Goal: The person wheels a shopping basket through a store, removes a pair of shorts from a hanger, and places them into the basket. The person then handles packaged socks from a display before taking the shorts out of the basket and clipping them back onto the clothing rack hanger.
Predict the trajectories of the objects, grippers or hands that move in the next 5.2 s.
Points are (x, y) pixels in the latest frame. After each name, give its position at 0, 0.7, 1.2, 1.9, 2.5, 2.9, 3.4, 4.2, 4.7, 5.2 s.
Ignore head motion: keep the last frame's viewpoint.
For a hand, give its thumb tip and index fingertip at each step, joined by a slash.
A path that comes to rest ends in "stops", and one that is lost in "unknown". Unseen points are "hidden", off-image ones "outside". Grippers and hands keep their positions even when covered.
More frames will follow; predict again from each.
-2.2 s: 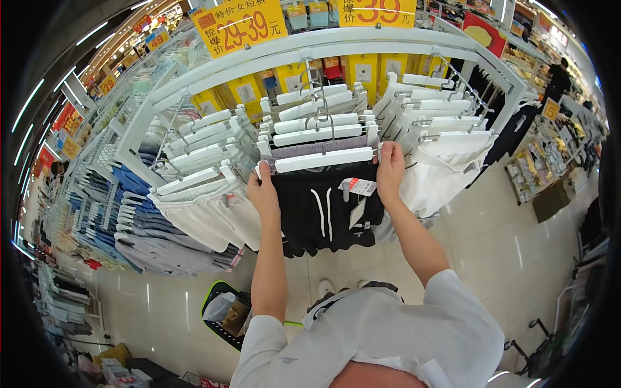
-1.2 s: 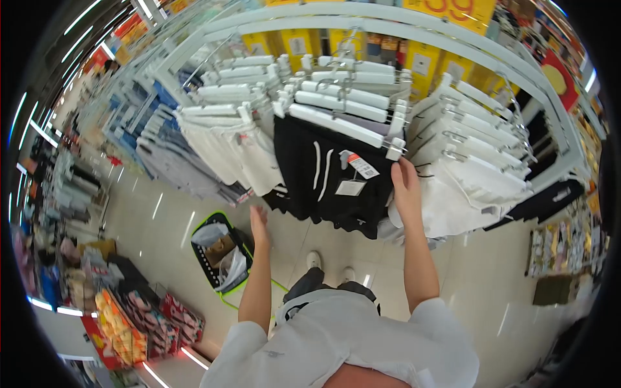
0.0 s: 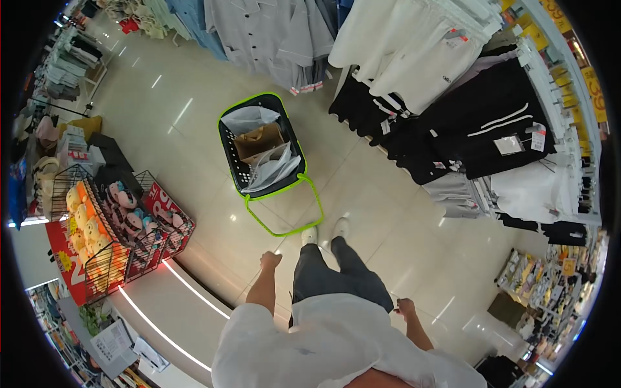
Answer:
black shopping basket with green handle: (261, 145) (270, 147) (256, 142) (262, 156) (283, 185) (319, 232) (363, 252) (439, 256) (464, 281) (492, 282)
left hand: (279, 257)/(273, 256) (315, 186)/(314, 188) (285, 206)/(276, 210) (272, 280)/(266, 284) (290, 271)/(286, 274) (344, 278)/(342, 280) (390, 283)/(388, 286) (452, 276)/(452, 278) (471, 293)/(470, 297) (495, 281)/(493, 286)
right hand: (398, 300)/(397, 304) (376, 317)/(375, 319) (390, 305)/(388, 310) (380, 325)/(377, 327) (376, 335)/(369, 337) (389, 351)/(385, 351) (391, 359)/(386, 358) (446, 343)/(442, 344) (478, 338)/(475, 339) (493, 326)/(490, 327)

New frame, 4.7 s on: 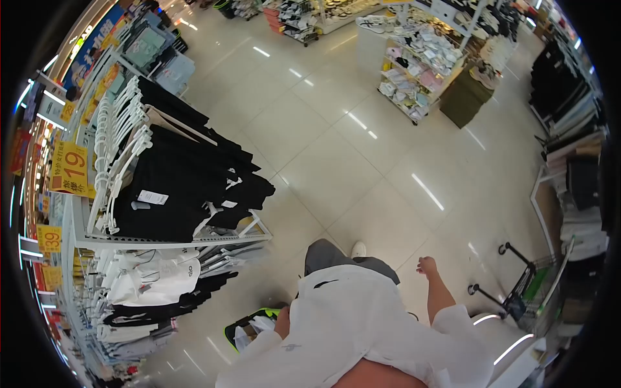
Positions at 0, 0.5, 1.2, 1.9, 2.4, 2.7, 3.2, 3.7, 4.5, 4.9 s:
black shopping basket with green handle: (250, 330) (267, 294) (290, 216) (301, 148) (287, 131) (288, 120) (273, 86) (254, 99) (235, 106) (222, 97)
left hand: (286, 310)/(285, 317) (305, 250)/(307, 258) (311, 176)/(315, 176) (301, 118)/(306, 121) (296, 107)/(296, 104) (301, 99)/(301, 99) (273, 82)/(273, 79) (247, 95)/(246, 94) (231, 91)/(230, 88) (211, 84)/(210, 80)
right hand: (419, 259)/(419, 261) (422, 214)/(422, 219) (390, 101)/(392, 105) (355, 60)/(358, 64) (323, 42)/(325, 45) (289, 39)/(291, 41) (256, 38)/(258, 39) (245, 40)/(247, 41) (180, 87)/(182, 87) (155, 106)/(154, 105)

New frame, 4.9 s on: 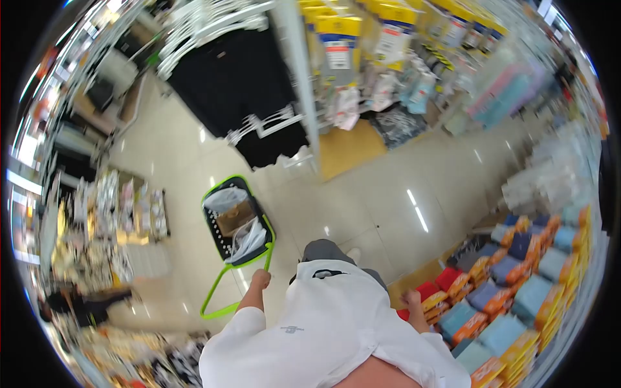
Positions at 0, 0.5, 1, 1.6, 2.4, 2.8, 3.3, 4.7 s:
black shopping basket with green handle: (238, 220) (244, 248) (241, 258) (217, 224) (252, 184) (290, 184) (304, 204) (304, 204)
left hand: (268, 275)/(267, 281) (315, 315)/(314, 317) (313, 339)/(312, 340) (277, 293)/(277, 298) (325, 214)/(326, 218) (353, 239)/(350, 241) (356, 290)/(352, 293) (352, 258)/(350, 261)
right hand: (405, 290)/(406, 292) (399, 242)/(401, 243) (385, 231)/(387, 232) (369, 216)/(373, 217) (422, 179)/(423, 185) (434, 148)/(435, 151) (428, 159)/(429, 162) (446, 181)/(447, 183)

